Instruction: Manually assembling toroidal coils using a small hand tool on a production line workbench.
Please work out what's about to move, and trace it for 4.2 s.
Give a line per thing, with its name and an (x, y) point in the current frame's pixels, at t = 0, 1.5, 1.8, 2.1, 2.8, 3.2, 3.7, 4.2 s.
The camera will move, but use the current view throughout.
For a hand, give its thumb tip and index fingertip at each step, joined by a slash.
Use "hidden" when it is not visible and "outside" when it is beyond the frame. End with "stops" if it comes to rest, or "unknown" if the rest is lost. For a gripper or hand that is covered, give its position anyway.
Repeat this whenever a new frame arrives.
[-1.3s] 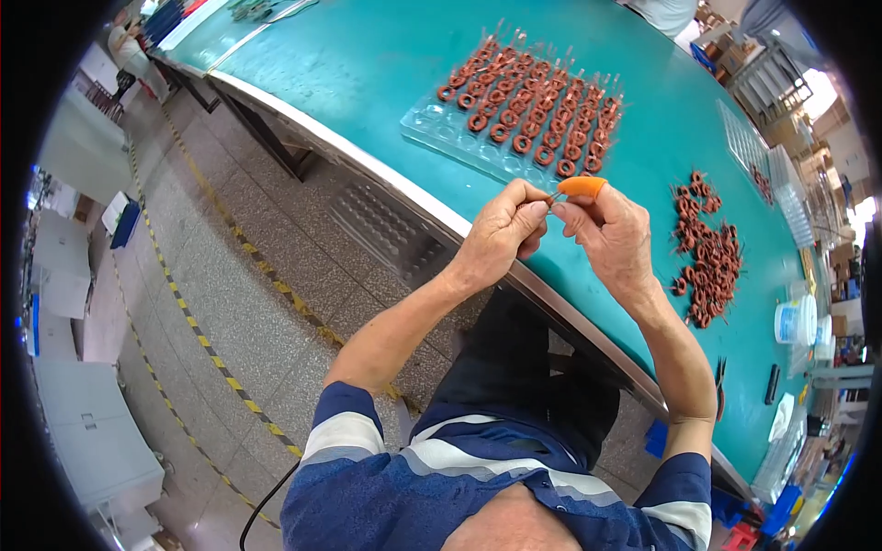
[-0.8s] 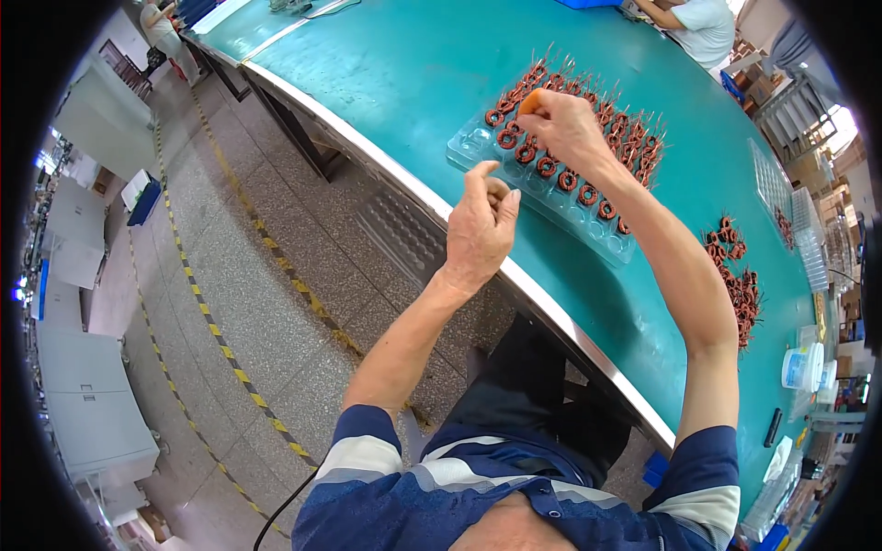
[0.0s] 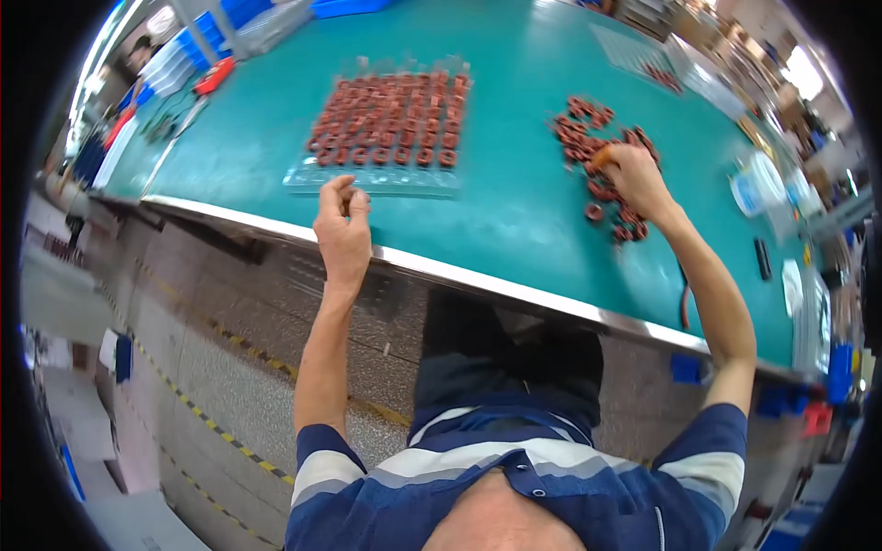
copper-wound toroidal coil: (598, 165) (568, 179) (573, 191) (566, 192) (569, 171) (558, 179) (555, 175) (552, 162)
left hand: (364, 187)/(359, 175) (566, 151)/(575, 166) (578, 172)/(575, 202) (572, 176)/(574, 187) (581, 180)/(578, 162) (575, 180)/(573, 177) (571, 169)/(566, 173) (567, 164)/(568, 158)
right hand: (608, 168)/(602, 166) (592, 177)/(601, 151) (598, 167)/(602, 154) (590, 175)/(589, 163) (591, 182)/(603, 185) (599, 165)/(584, 167) (593, 166)/(582, 168) (599, 165)/(569, 173)

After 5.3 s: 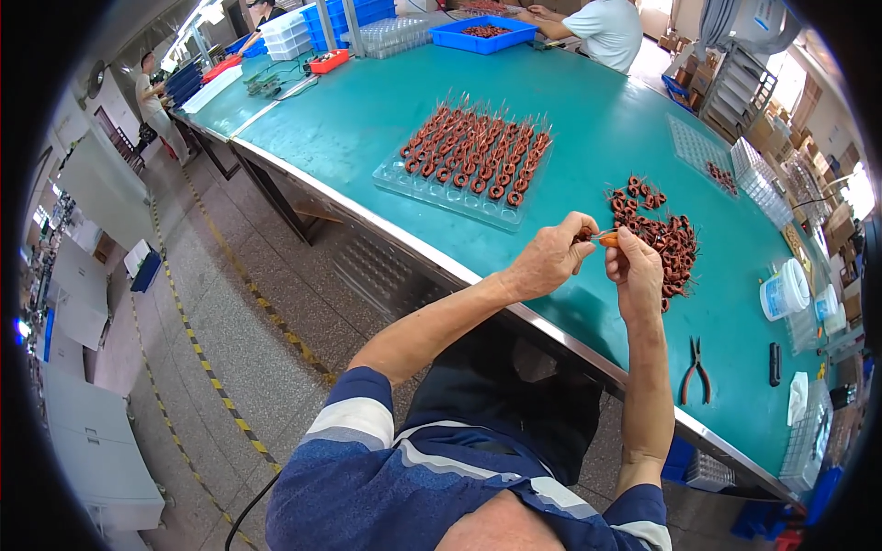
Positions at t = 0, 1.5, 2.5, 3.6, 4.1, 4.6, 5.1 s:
copper-wound toroidal coil: (583, 237) (587, 242) (571, 247) (462, 184) (398, 164) stops
left hand: (591, 246)/(590, 234) (592, 249)/(588, 237) (577, 243)/(581, 244) (460, 213)/(455, 198) (460, 218)/(457, 213) stops
right hand: (627, 229)/(610, 234) (604, 233)/(594, 247) (590, 239)/(589, 231) (480, 166)/(481, 164) (401, 147)/(403, 138) (567, 210)/(568, 187) (631, 269)/(628, 255)

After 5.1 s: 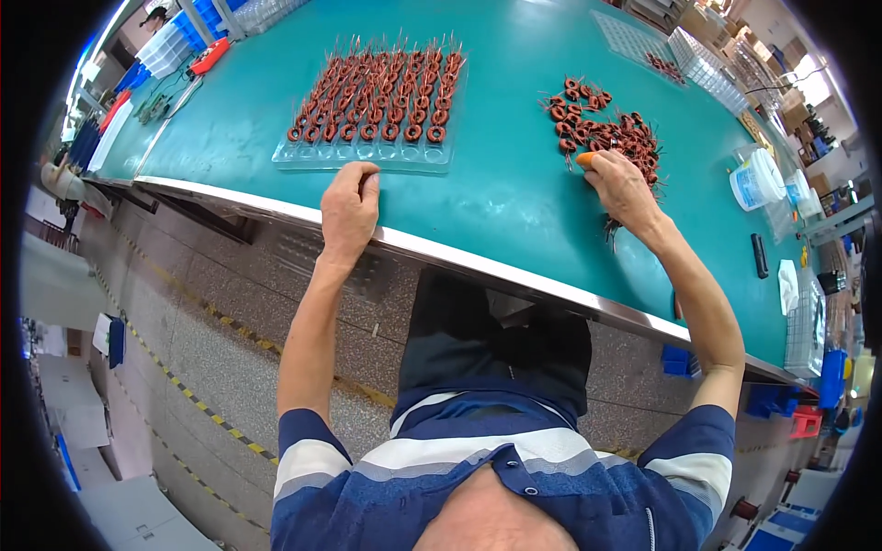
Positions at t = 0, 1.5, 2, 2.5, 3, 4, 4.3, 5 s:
copper-wound toroidal coil: (590, 168) (558, 171) (545, 158) (531, 154) (538, 159) (527, 159) (553, 169) (530, 169)
left hand: (374, 177)/(372, 171) (559, 151)/(565, 163) (549, 147)/(554, 153) (537, 143)/(545, 147) (548, 172)/(547, 159) (539, 158)/(539, 159) (561, 174)/(554, 159) (541, 166)/(545, 164)
right hand: (589, 181)/(582, 166) (577, 168)/(587, 167) (582, 147)/(570, 151) (567, 154)/(551, 159) (590, 147)/(572, 157) (583, 150)/(574, 160) (573, 156)/(565, 171) (568, 155)/(564, 172)

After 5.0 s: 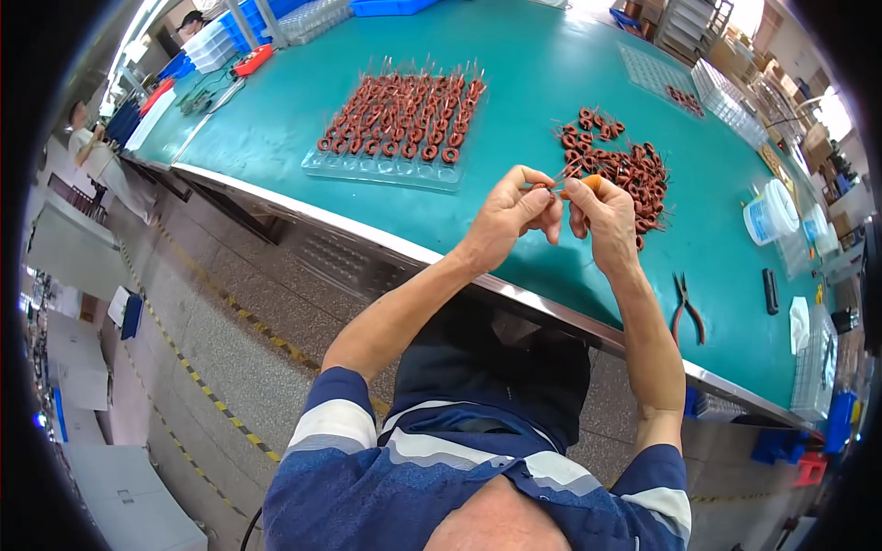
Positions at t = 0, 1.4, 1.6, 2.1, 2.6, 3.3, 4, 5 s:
copper-wound toroidal coil: (532, 190) (498, 199) (415, 155) (327, 152) (320, 157) stops
copper-wound toroidal coil: hidden hidden hidden hidden hidden (586, 132) (550, 193) (561, 197)
left hand: (545, 189)/(551, 188) (510, 189)/(511, 183) (414, 176)/(405, 161) (410, 185)/(408, 180) (403, 184)/(400, 181) (411, 179)/(411, 178) (555, 168)/(557, 185) (567, 185)/(576, 199)
right hand: (572, 180)/(570, 197) (525, 177)/(523, 168) (442, 128)/(442, 125) (334, 132)/(338, 124) (567, 119)/(570, 95) (584, 123)/(578, 111) (580, 179)/(570, 168) (578, 192)/(586, 188)

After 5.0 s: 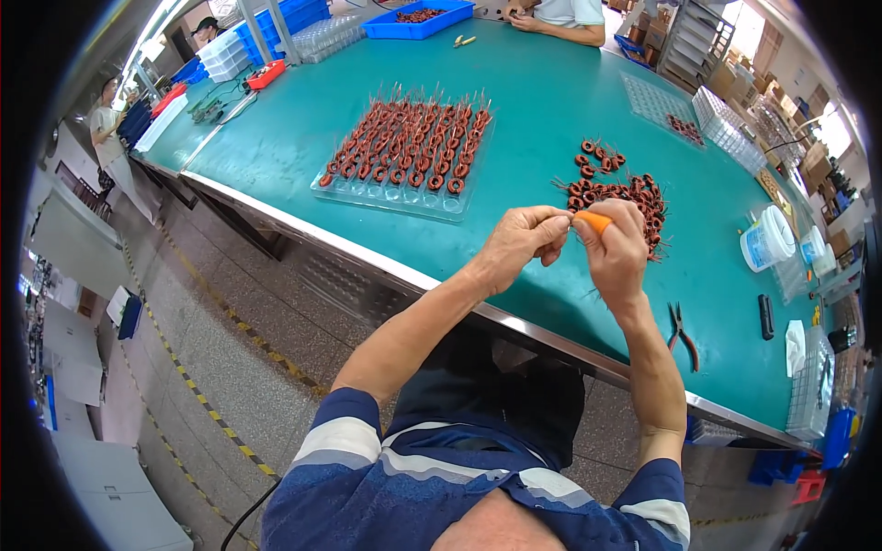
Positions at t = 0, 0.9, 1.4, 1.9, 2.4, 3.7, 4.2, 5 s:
copper-wound toroidal coil: (558, 229) (520, 199) (537, 209) (531, 220) (525, 217) (550, 212) (544, 216) (532, 222)
left hand: (564, 216)/(572, 230) (536, 206)/(538, 190) (548, 219)/(550, 203) (539, 201)/(540, 219) (539, 216)/(540, 221) (558, 218)/(556, 211) (552, 213)/(562, 215) (541, 214)/(540, 219)
right hand: (575, 224)/(582, 220) (575, 208)/(560, 208) (587, 198)/(570, 209) (569, 210)/(558, 218) (564, 213)/(554, 219) (575, 206)/(571, 221) (565, 209)/(565, 219) (560, 213)/(568, 202)

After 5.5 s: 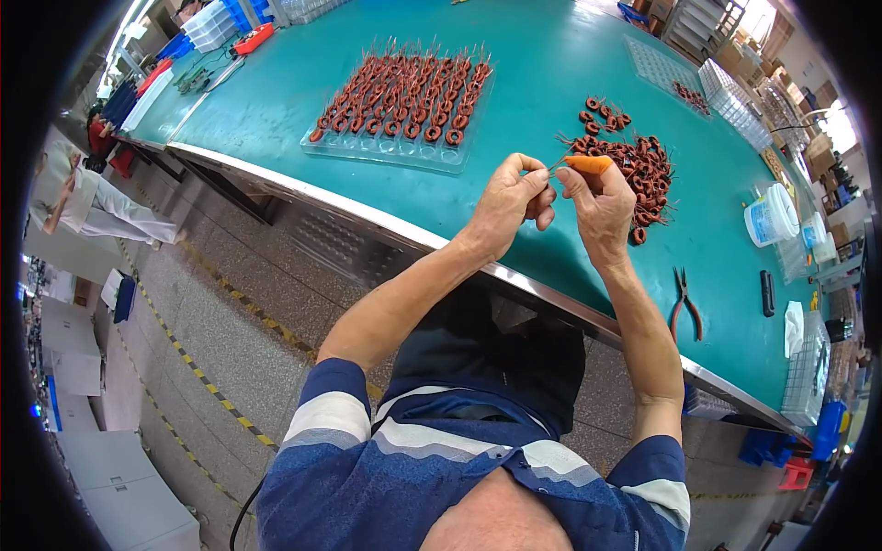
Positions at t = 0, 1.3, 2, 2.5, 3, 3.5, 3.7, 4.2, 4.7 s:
copper-wound toroidal coil: (535, 180) (415, 158) (330, 138) stops
copper-wound toroidal coil: hidden hidden hidden (573, 124) (537, 172) (555, 185) (536, 174) (559, 166) (536, 150)
left hand: (543, 168)/(544, 177) (411, 161)/(399, 148) (335, 191)/(336, 182) (351, 180)/(351, 171) (535, 148)/(548, 166) (556, 162)/(570, 176) (545, 157)/(551, 167) (561, 151)/(570, 162) (541, 136)/(548, 138)
right hand: (559, 171)/(568, 165) (424, 130)/(427, 128) (392, 111)/(402, 92) (587, 119)/(580, 111) (551, 172)/(553, 155) (574, 167)/(575, 161) (555, 186)/(563, 180) (598, 153)/(580, 154) (586, 156)/(567, 159)

